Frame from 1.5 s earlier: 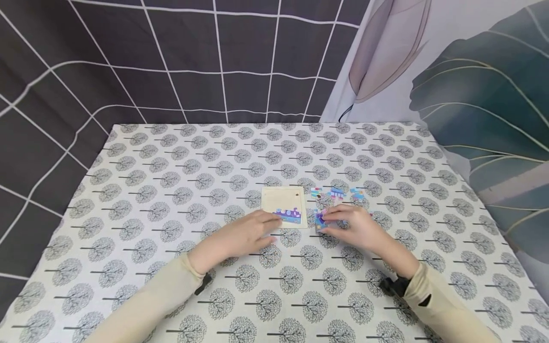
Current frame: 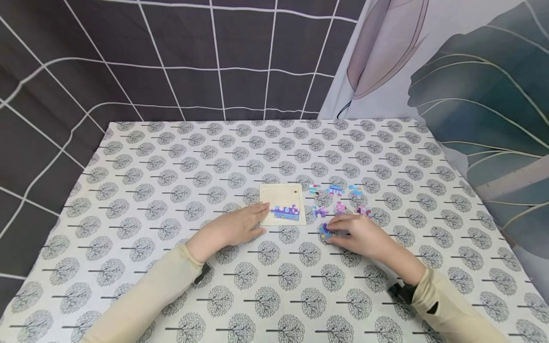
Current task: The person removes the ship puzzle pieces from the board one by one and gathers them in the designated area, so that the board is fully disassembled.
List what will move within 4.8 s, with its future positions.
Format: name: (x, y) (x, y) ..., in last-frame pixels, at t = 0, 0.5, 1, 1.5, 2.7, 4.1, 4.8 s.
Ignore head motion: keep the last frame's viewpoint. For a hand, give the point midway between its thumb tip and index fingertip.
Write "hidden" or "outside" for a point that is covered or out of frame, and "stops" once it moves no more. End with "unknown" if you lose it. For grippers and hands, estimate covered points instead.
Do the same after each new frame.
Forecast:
right hand: (330, 237) (331, 239) (330, 239) (329, 239) (297, 215) (280, 216) (280, 217)

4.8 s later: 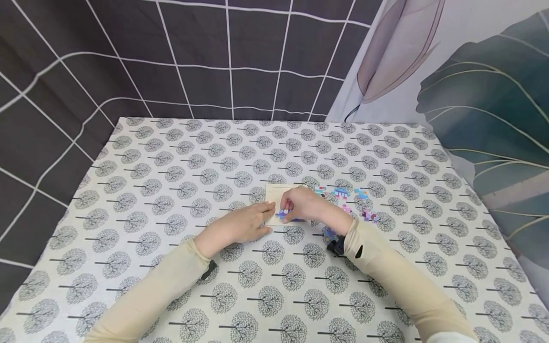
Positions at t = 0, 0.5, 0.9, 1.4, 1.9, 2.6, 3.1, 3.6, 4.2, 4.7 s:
blue-edged ship jigsaw piece: (284, 213) (285, 214) (286, 214) (285, 214) (289, 212) (311, 215) (330, 220) (339, 228) (351, 232) (357, 236)
right hand: (285, 218) (286, 219) (286, 218) (286, 218) (291, 215) (312, 219) (331, 223) (340, 230) (353, 235) (358, 240)

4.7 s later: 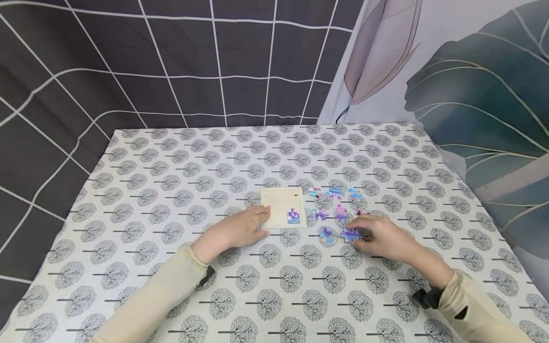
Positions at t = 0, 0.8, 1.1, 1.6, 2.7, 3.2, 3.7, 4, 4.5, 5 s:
right hand: (353, 239) (350, 240) (350, 237) (341, 226) (307, 216) (296, 217) stops

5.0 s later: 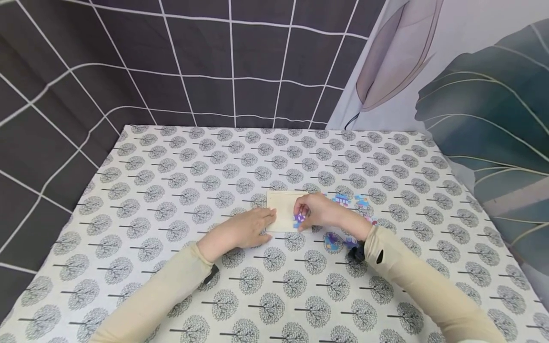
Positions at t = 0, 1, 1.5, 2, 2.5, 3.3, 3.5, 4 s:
purple and blue corner jigsaw piece: (299, 220) (299, 219) (305, 217) (320, 220) (340, 224) (364, 232) (371, 236) (384, 242)
right hand: (301, 224) (298, 225) (304, 224) (319, 225) (338, 229) (364, 237) (370, 241) (380, 248)

